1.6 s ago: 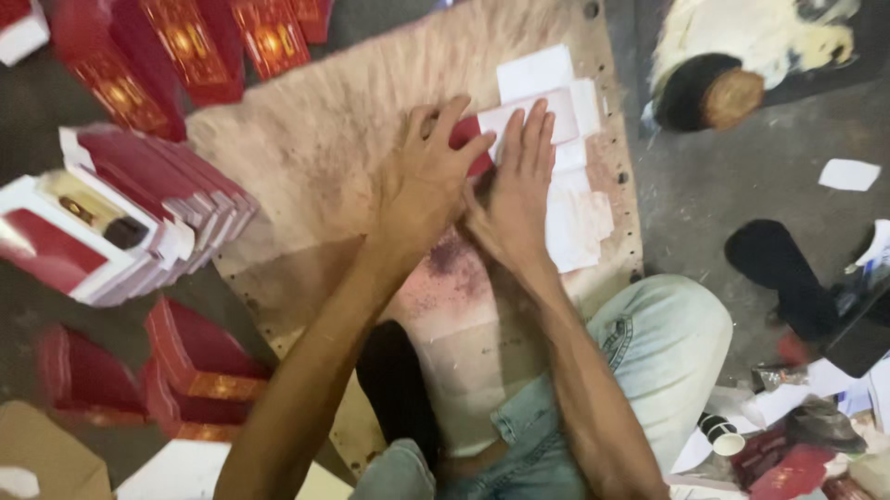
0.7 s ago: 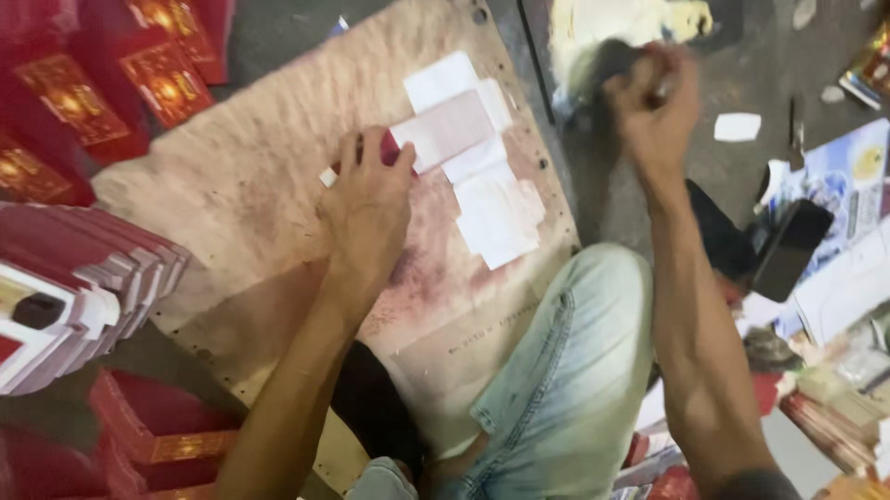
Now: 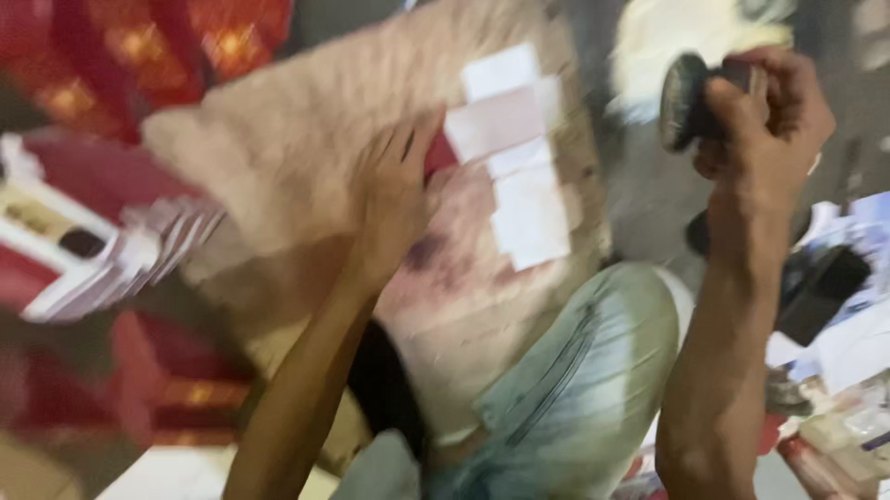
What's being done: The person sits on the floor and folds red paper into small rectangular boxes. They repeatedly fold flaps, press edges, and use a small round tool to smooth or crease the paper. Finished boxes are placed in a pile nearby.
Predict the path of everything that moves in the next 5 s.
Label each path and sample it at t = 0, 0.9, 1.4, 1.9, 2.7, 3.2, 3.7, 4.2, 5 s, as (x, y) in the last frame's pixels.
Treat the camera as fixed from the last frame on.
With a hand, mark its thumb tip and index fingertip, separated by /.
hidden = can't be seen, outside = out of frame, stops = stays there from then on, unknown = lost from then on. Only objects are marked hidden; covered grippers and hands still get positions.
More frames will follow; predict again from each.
round black dauber with wooden handle: (706, 101) (528, 88) (511, 128) (534, 93) (511, 75) (506, 144) (638, 92) stops
stack of red and white paper blanks: (512, 117) (485, 113) (473, 117) (493, 116) (477, 118) (463, 122) (508, 116) (454, 135) (497, 118)
stack of red and white paper blanks: (445, 143) (431, 144) (432, 142) (438, 137) (424, 141) (424, 146) (437, 137) (301, 121) (297, 131)
left hand: (458, 170)/(443, 102) (457, 161)/(412, 86) (449, 163)/(410, 79) (446, 161)/(482, 126) (436, 175)/(470, 129) (450, 156)/(408, 87) (428, 160)/(424, 113) (307, 123)/(256, 52) (467, 132)/(466, 81)
right hand: (682, 83)/(703, 58) (490, 81)/(516, 28) (485, 139)/(509, 93) (511, 101)/(528, 57) outside (455, 115)/(495, 70) (580, 106)/(637, 48) (410, 164)/(494, 37) (483, 175)/(529, 131)

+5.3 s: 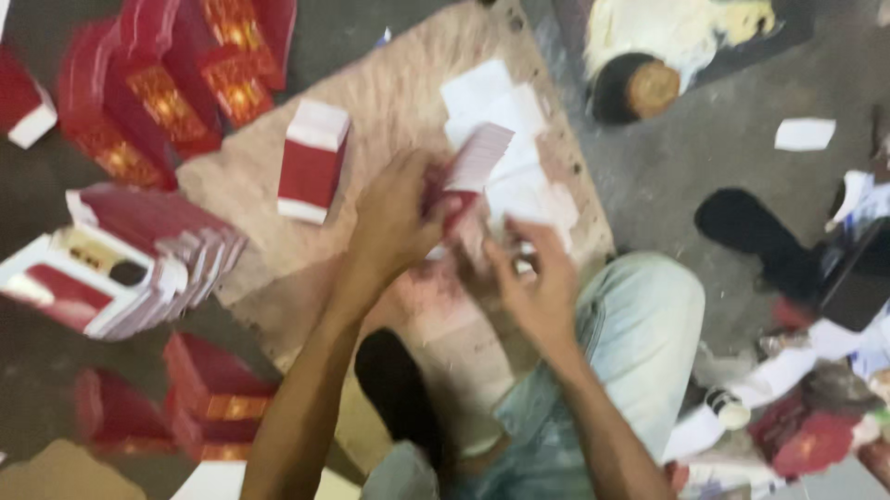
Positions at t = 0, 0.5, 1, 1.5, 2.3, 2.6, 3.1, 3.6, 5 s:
stack of red and white paper blanks: (462, 187) (397, 314) (392, 306) (391, 319) (392, 317) (392, 316) (387, 318) stops
left hand: (461, 204)/(444, 171) (394, 328)/(381, 298) (368, 323)/(380, 286) (395, 359)/(383, 319) (399, 354)/(386, 320) (398, 355)/(385, 320) (399, 355)/(387, 318) (399, 357)/(386, 319) (395, 356)/(378, 319)
right hand: (483, 257)/(492, 228) (391, 309)/(410, 309) (430, 333)/(454, 332) (408, 284)/(422, 256) (410, 288)/(418, 260) (410, 297)/(419, 278) (412, 285)/(416, 267) (401, 305)/(412, 281) (405, 286)/(410, 271)

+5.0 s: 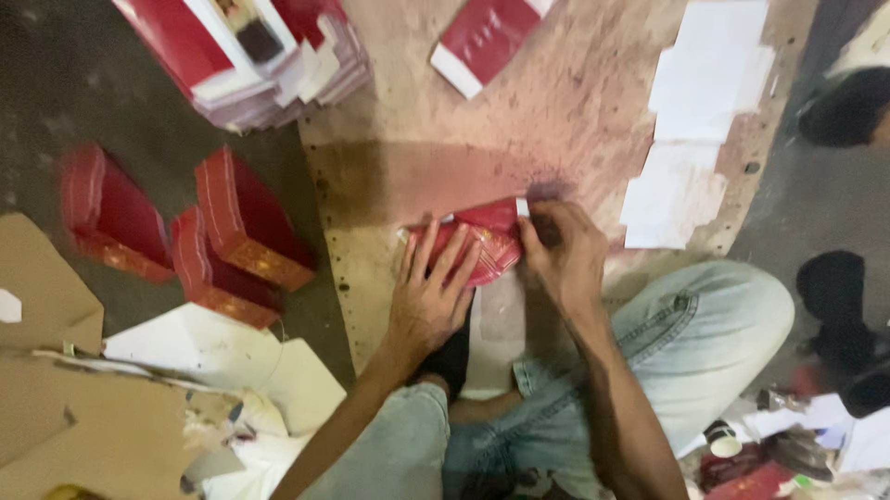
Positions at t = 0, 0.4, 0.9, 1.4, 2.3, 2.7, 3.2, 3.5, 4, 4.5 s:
left hand: (471, 285)/(478, 242) (471, 286)/(476, 244) (468, 287)/(470, 240) (468, 288)/(468, 244) (466, 287)/(465, 243) (466, 286)/(459, 241) (466, 287)/(460, 242) (460, 281)/(458, 240) (451, 277)/(454, 239) (452, 279)/(453, 238)
right hand: (520, 218)/(533, 206) (506, 233)/(523, 211) (520, 224)/(524, 207) (490, 243)/(508, 215) (487, 247)/(504, 208) (501, 227)/(502, 212) (484, 235)/(501, 209) (478, 238)/(503, 194) (473, 235)/(490, 196) (475, 238)/(493, 201)

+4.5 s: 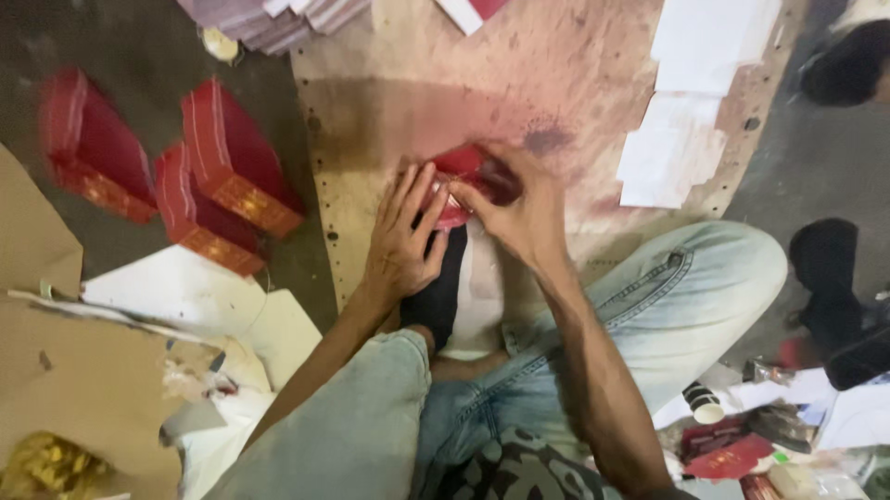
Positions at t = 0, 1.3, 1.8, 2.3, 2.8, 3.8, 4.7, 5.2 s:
stack of red and white paper blanks: (456, 183) (453, 181) (451, 180) (448, 176) (448, 178) (437, 181) stops
left hand: (442, 230)/(445, 184) (438, 230)/(439, 184) (439, 226)/(434, 181) (438, 228)/(431, 183) (434, 229)/(433, 187) (433, 224)/(427, 184) (434, 222)/(421, 180) (424, 216)/(413, 183)
right hand: (467, 185)/(488, 147) (487, 164)/(492, 143) (480, 175)/(480, 151) (462, 177)/(470, 151) (450, 184)/(470, 151) (457, 172)/(473, 134) (452, 178)/(464, 136) (450, 169)/(464, 134)

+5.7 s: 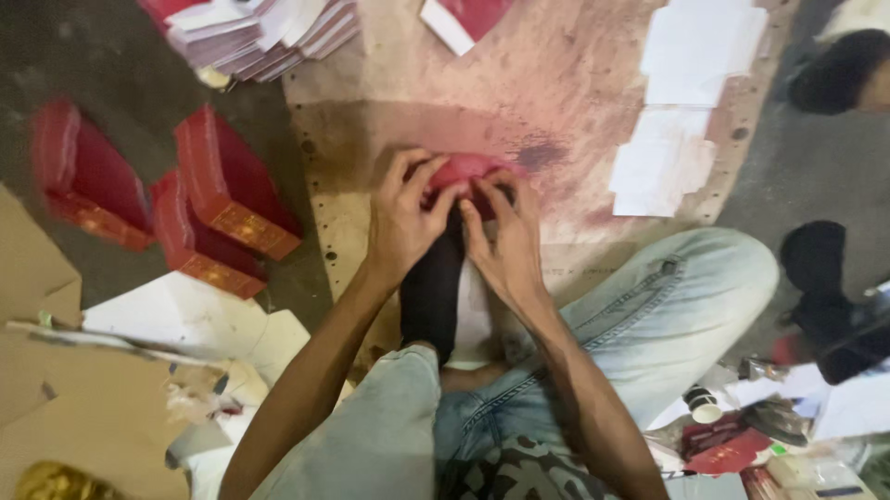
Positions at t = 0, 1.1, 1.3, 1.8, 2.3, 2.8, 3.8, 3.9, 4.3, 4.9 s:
stack of red and white paper blanks: (463, 175) (508, 183) (509, 186) (501, 186) (502, 189) (501, 187) (470, 196) (470, 190) (482, 185) (499, 182)
stack of red and white paper blanks: (464, 19) (464, 19) (464, 19) (464, 19) (464, 19) (464, 19) (464, 19) (464, 19) (464, 19) outside
left hand: (462, 185)/(445, 150) (517, 191)/(493, 158) (516, 187)/(495, 153) (492, 211)/(492, 172) (494, 202)/(495, 166) (489, 204)/(490, 173) (452, 203)/(450, 171) (453, 189)/(441, 156) (483, 194)/(461, 149) outside
right hand: (469, 208)/(481, 180) outside (812, 180)/(848, 149) (518, 203)/(531, 172) (527, 218)/(523, 177) (542, 226)/(551, 199) (495, 200)/(502, 142) (501, 196)/(511, 140) (532, 198)/(534, 168) (578, 167)/(597, 139)

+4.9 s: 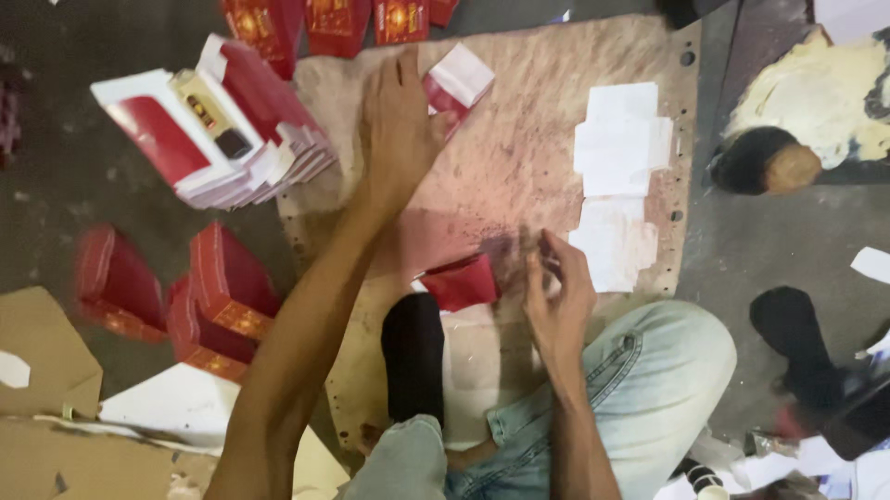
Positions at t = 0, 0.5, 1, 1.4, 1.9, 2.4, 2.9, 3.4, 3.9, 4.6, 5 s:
stack of red and white paper blanks: (449, 90) (447, 99) (439, 318) (453, 281) (453, 297) (457, 304) (453, 299) stops
left hand: (466, 103)/(424, 33) (479, 105)/(439, 83) (428, 323)/(426, 297) (442, 288)/(447, 253) (410, 312)/(435, 287) (420, 339)/(434, 305) (420, 340)/(430, 302) stops
right hand: (533, 257)/(547, 232) (515, 266)/(526, 247) (448, 323)/(454, 318) (449, 291)/(469, 302) (520, 274)/(521, 258) (473, 293)/(491, 272) (466, 290)/(485, 274) (467, 293)/(482, 268) (464, 292)/(478, 277) stops

